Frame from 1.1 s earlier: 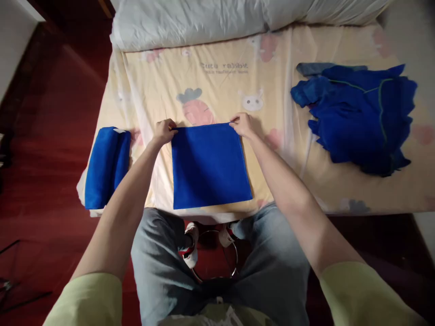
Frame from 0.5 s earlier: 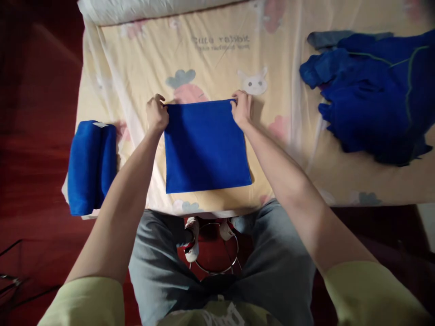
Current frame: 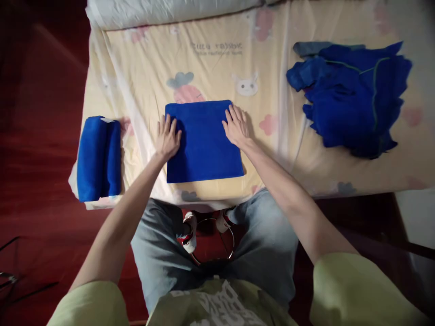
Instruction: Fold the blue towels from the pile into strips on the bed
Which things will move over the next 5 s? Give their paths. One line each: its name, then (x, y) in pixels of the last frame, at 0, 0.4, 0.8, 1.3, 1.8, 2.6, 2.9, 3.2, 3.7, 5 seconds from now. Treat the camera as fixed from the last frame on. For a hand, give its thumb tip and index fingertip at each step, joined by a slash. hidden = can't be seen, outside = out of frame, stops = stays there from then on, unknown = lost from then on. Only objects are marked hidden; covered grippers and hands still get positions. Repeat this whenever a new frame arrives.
small blue towel: (203, 141) (203, 141) (203, 141) (198, 153) (200, 156) (199, 163) stops
left hand: (183, 132)/(179, 121) (180, 184)/(178, 166) (174, 187)/(179, 177) (165, 195)/(176, 185) (163, 194)/(170, 186) (158, 190)/(163, 186) (161, 190)/(164, 186) (163, 189)/(166, 186) (164, 187)/(165, 183) (166, 199)/(177, 185)
right hand: (221, 122)/(222, 110) (230, 167)/(229, 150) (238, 178)/(227, 168) (238, 185)/(228, 178) (242, 193)/(234, 184) (242, 186)/(240, 185) (239, 184)/(240, 184) (237, 182)/(238, 183) (235, 179)/(236, 182) (235, 192)/(224, 180)

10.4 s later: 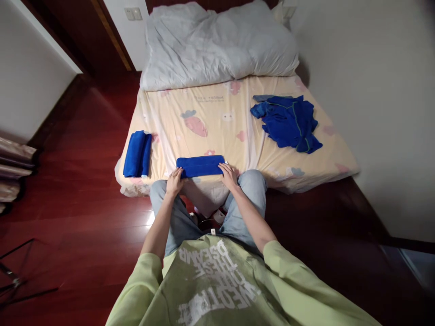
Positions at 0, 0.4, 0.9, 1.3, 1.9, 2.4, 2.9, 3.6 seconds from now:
small blue towel: (200, 167) (200, 170) (200, 169) (201, 168) (200, 167) (164, 156) (152, 156) (152, 157)
left hand: (182, 179)/(185, 169) (176, 181)/(182, 172) (176, 168)/(176, 165) (177, 167)/(178, 164) (181, 172)/(185, 168) (161, 181)/(167, 177) (158, 178)/(163, 175) (169, 190)/(173, 188)
right hand: (223, 174)/(217, 166) (224, 175)/(218, 170) (221, 165)/(223, 166) (222, 165)/(224, 163) (223, 170)/(219, 166) (182, 137)/(177, 137) (158, 139)/(155, 142) (247, 174)/(245, 169)

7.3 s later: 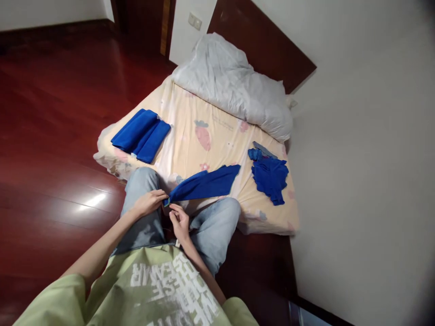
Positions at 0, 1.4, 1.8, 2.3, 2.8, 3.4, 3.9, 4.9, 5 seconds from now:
long blue towel with green trim: (204, 184) (198, 177) (182, 192) (179, 187) (193, 188) (178, 192) (177, 193) (233, 163) (239, 163)
left hand: (161, 201)/(168, 201) (171, 175)/(166, 177) (165, 173)/(158, 177) (146, 175)/(143, 174) (166, 199)/(174, 195) (139, 201)/(144, 200) (135, 196)/(138, 196) (159, 90)/(146, 94) (165, 88)/(152, 93)
right hand: (171, 212)/(169, 207) (221, 176)/(222, 170) (180, 196)/(180, 194) (213, 185)/(212, 182) (171, 208)/(175, 198) (202, 187)/(198, 181) (211, 191)/(206, 183) (304, 170)/(302, 175) (305, 176)/(304, 177)

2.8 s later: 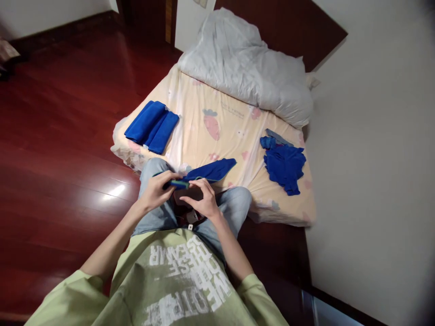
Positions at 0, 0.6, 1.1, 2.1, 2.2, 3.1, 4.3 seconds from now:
long blue towel with green trim: (201, 173) (187, 179) (185, 180) (232, 146) (237, 145) (246, 142) (238, 148)
left hand: (177, 185)/(184, 181) (152, 186)/(156, 185) (148, 181)/(150, 182) (162, 73)/(151, 80) (169, 70)/(156, 79) (180, 44)/(171, 51) (204, 78)/(196, 78)
right hand: (182, 194)/(185, 184) (211, 175)/(208, 169) (221, 179)/(215, 172) (323, 153)/(320, 160) (323, 160)/(322, 162) (355, 161)/(356, 163) (316, 145)/(319, 145)

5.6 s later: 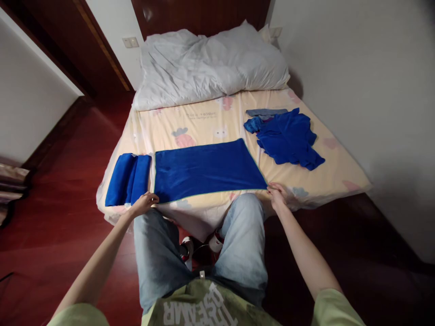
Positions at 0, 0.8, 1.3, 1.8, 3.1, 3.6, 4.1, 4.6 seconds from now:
left hand: (158, 199)/(159, 202) (161, 190)/(162, 193) (161, 152)/(160, 151) (162, 145)/(154, 149) (157, 245)/(157, 233) (157, 243)/(157, 234) (158, 241)/(157, 233) (169, 194)/(174, 194)
right hand: (267, 186)/(271, 185) (265, 183)/(266, 180) (245, 144)/(246, 140) (246, 132)/(251, 138) (214, 200)/(213, 200) (211, 194)/(210, 195) stops

